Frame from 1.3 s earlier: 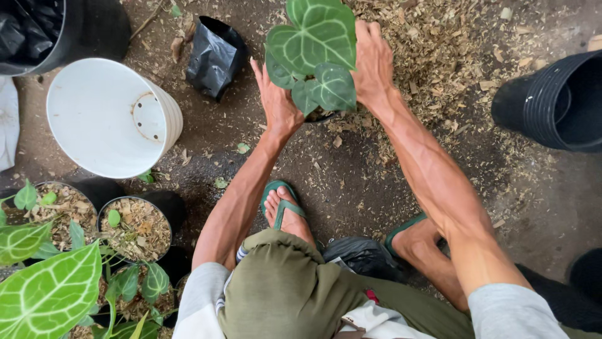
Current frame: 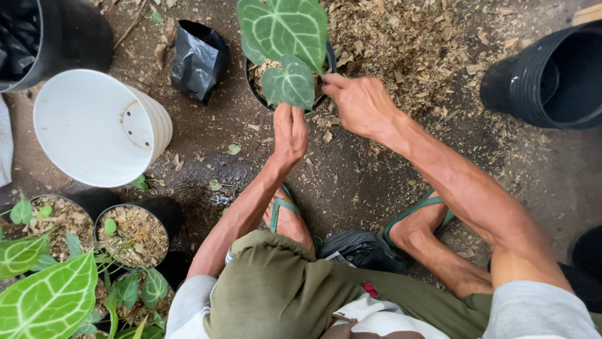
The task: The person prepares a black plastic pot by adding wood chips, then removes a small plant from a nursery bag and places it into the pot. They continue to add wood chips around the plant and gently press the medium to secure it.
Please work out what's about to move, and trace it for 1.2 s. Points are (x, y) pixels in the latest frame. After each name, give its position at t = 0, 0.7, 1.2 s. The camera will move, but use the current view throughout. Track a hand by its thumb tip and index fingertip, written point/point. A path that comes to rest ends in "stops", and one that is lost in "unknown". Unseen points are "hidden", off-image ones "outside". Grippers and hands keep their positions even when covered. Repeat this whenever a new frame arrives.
left hand: (302, 103)/(311, 89) (297, 97)/(300, 88) (302, 97)/(302, 76)
right hand: (351, 101)/(331, 88) (336, 110)/(322, 106) (331, 54)/(336, 65)

